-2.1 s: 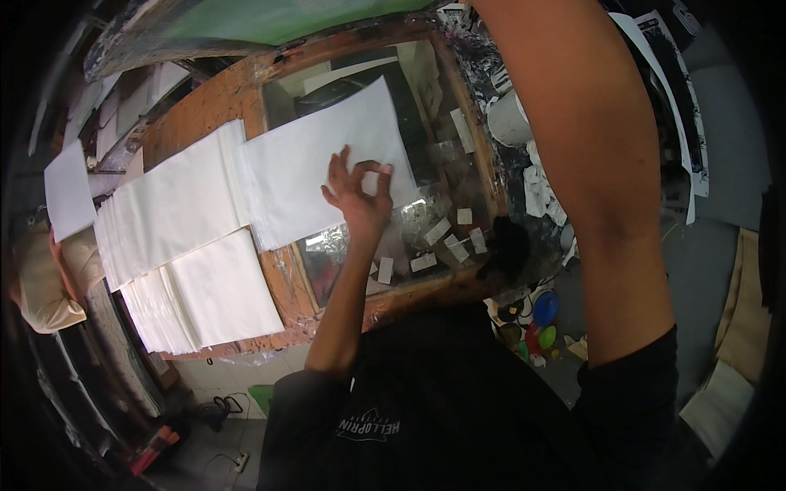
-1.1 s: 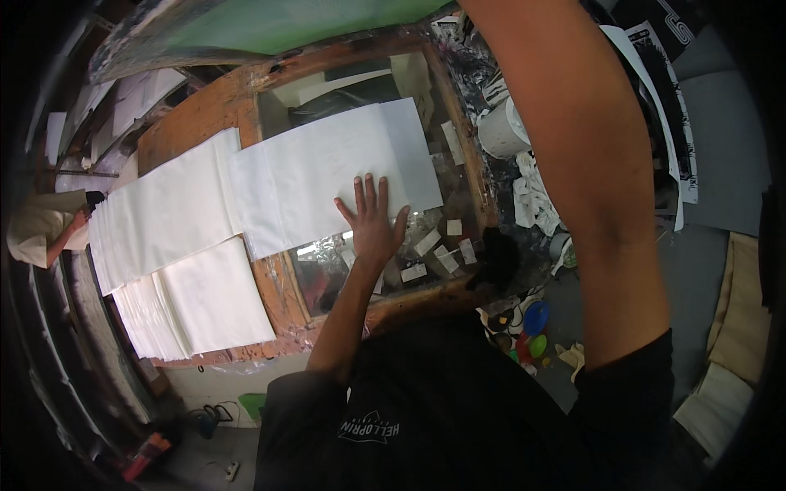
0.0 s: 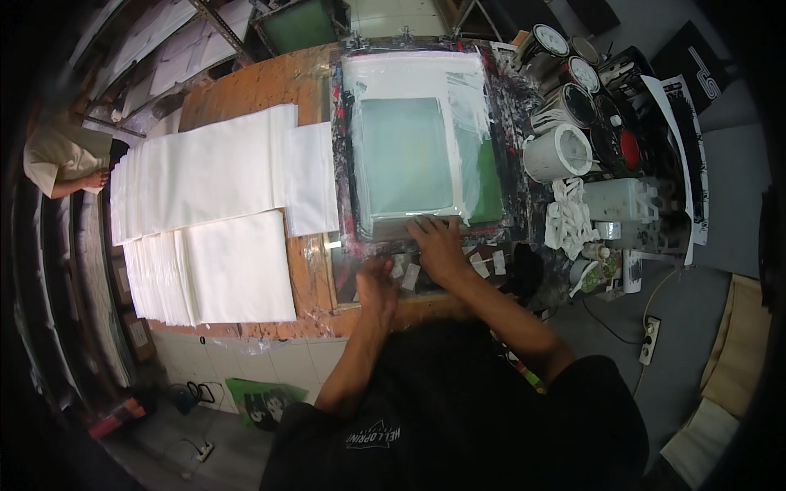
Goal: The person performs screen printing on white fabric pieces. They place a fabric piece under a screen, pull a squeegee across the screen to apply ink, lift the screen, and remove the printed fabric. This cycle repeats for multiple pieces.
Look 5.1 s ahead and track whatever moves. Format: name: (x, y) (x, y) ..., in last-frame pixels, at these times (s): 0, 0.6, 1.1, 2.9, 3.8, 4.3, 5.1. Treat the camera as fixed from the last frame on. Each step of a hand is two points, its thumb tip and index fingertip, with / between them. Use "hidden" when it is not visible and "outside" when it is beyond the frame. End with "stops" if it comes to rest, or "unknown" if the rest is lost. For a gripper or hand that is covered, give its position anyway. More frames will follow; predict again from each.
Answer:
green mesh printing screen frame: (420, 145) (420, 145) (420, 145) (367, 26) hidden hidden (369, 17)
wooden squeegee: (415, 226) (399, 80) (407, 135) hidden hidden hidden hidden
white fabric piece: hidden hidden hidden (410, 186) (379, 164) (404, 167) (390, 175)
left hand: (371, 260)/(377, 256) (380, 272)/(375, 264) (370, 274)/(370, 262) (503, 290)/(502, 279) (409, 175)/(404, 176) (458, 203)/(451, 180) (445, 214)/(433, 187)
right hand: (426, 240)/(410, 220) (404, 88)/(389, 77) (423, 142)/(410, 128) outside unknown

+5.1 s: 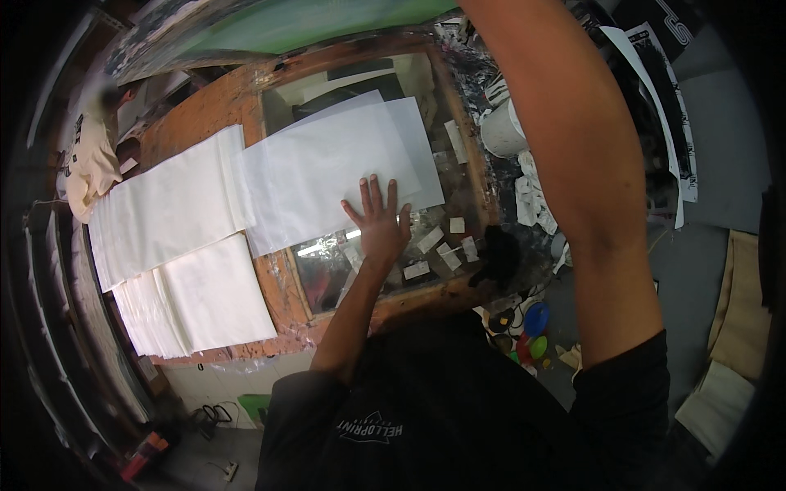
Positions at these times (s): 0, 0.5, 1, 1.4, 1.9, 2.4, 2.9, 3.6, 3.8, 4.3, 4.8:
green mesh printing screen frame: (282, 25) (375, 122) (374, 138) (374, 138) (374, 138) (375, 133) (310, 85) (304, 13) (316, 15) (299, 16) (288, 18)
wooden squeegee: hidden (340, 194) (381, 228) (357, 139) (349, 70) (372, 217) (292, 43) hidden hidden hidden hidden
white fabric piece: (346, 176) (263, 197) (263, 197) (263, 197) (263, 197) (263, 197) (310, 184) (156, 251) (140, 278) stops
white fabric piece: hidden hidden hidden hidden hidden hidden hidden (327, 168) (325, 167) (348, 168) (353, 172)
left hand: (408, 206)/(391, 181) (338, 255)/(319, 222) (342, 262)/(347, 257) (346, 267)/(348, 255) (346, 276)/(347, 267) (339, 277)/(332, 264) (283, 190)/(279, 185) (238, 174)/(222, 172) (405, 172)/(394, 166) (426, 196)/(420, 171) (406, 211)/(403, 186)
right hand: outside (332, 192)/(349, 162) (394, 242)/(374, 226) (364, 150)/(347, 137) (356, 76)/(338, 64) (392, 223)/(373, 204) (287, 52)/(340, 33) outside outside outside outside

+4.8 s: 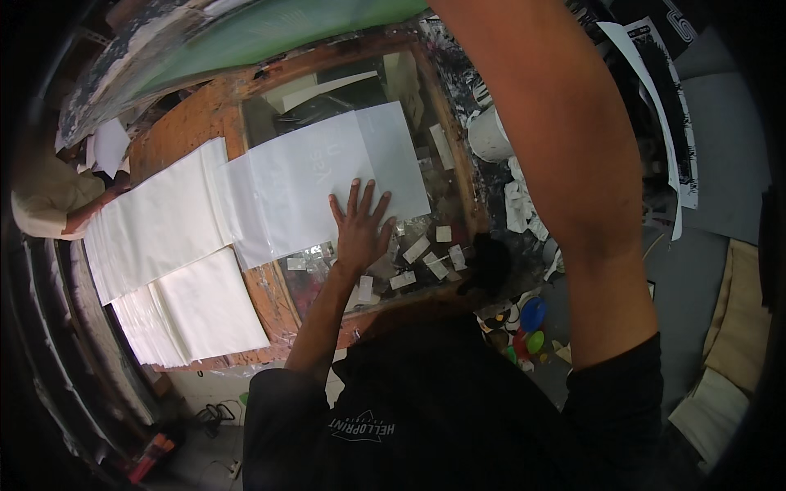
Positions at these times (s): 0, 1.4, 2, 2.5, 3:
green mesh printing screen frame: (246, 39) (348, 148) (348, 148) (348, 148) (308, 142)
wooden squeegee: hidden (360, 224) (322, 74) (336, 156) (293, 193)
white fabric piece: (336, 182) (253, 211) stops
left hand: (392, 219)/(387, 194) (330, 273)/(338, 267) (333, 285)/(338, 278) (333, 289)/(331, 283) (266, 261)/(272, 241)

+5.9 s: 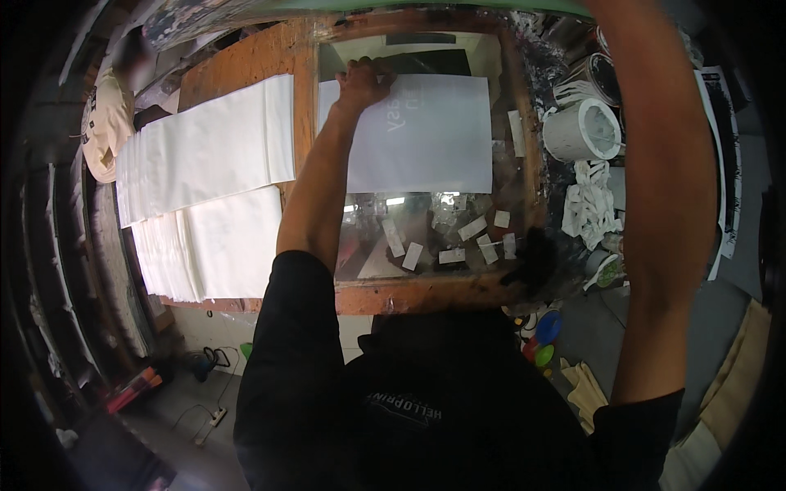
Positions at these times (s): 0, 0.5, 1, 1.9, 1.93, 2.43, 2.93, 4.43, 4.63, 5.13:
green mesh printing screen frame: (356, 6) hidden hidden (426, 110) (426, 110) (426, 110) (426, 110) outside outside outside
wooden squeegee: hidden hidden hidden (423, 197) (422, 203) (413, 115) (409, 38) hidden hidden hidden
white fabric piece: (405, 135) (407, 141) (406, 141) (325, 150) (325, 150) (325, 150) (325, 150) (300, 147) (177, 168) (66, 250)
left hand: (393, 82)/(386, 74) (402, 95)/(390, 75) (457, 187)/(455, 162) (380, 228)/(389, 224) (381, 229)/(389, 225) (385, 241)/(385, 236) (382, 248)/(383, 244) (224, 164)/(216, 169) (157, 205)/(146, 207) (277, 257)/(279, 255)

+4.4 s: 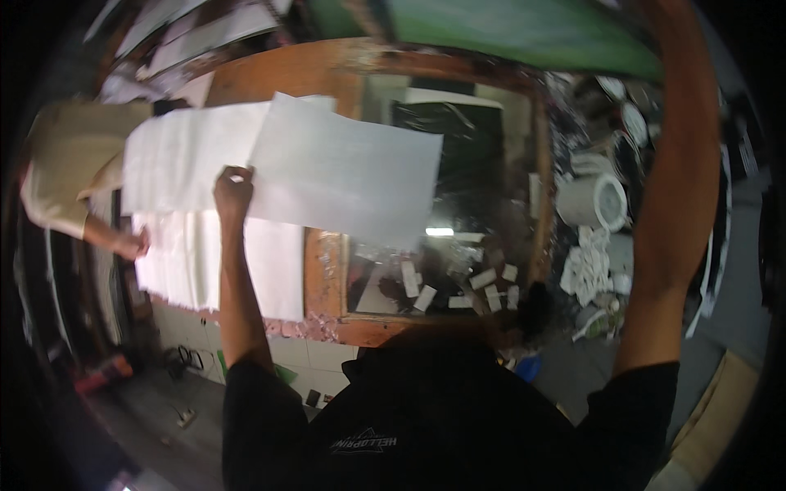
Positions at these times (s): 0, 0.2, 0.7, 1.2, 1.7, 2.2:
green mesh printing screen frame: (516, 31) (518, 12) (520, 44) (518, 51) (507, 56) (492, 55)
white fabric piece: (344, 169) (217, 159) (72, 213) (72, 213) (72, 213) hidden
bunch of white fabric pieces: (267, 268) (267, 268) (267, 268) (250, 245) (256, 246) (259, 241)
left hand: (255, 163)/(245, 165) (177, 187)/(165, 186) (292, 271)/(293, 269) (217, 252)/(206, 239) stops

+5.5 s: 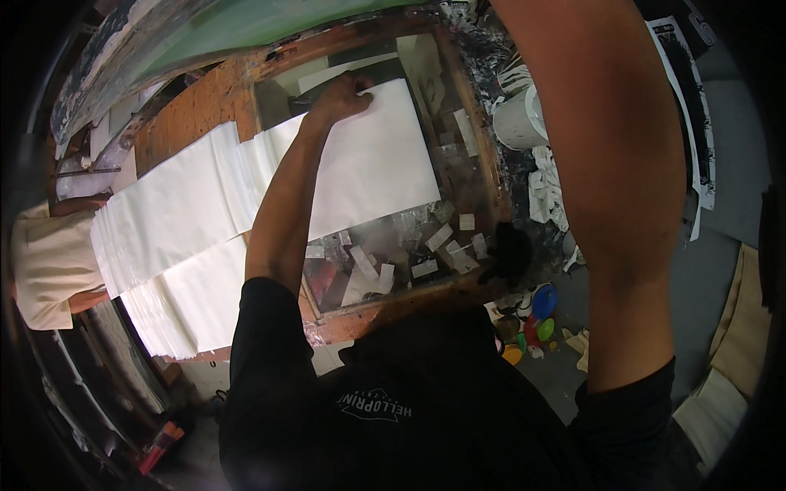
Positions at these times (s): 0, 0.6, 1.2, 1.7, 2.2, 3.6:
green mesh printing screen frame: hidden hidden (280, 19) (246, 42) (257, 49) (250, 23)
bunch of white fabric pieces: (350, 162) (333, 170) (307, 194) (327, 207) (364, 210) (356, 176)
left hand: (369, 96)/(370, 82) (307, 105)/(293, 95) (330, 173)/(285, 162) (411, 197)/(402, 167) (494, 256)/(507, 235) (413, 204)/(394, 177)

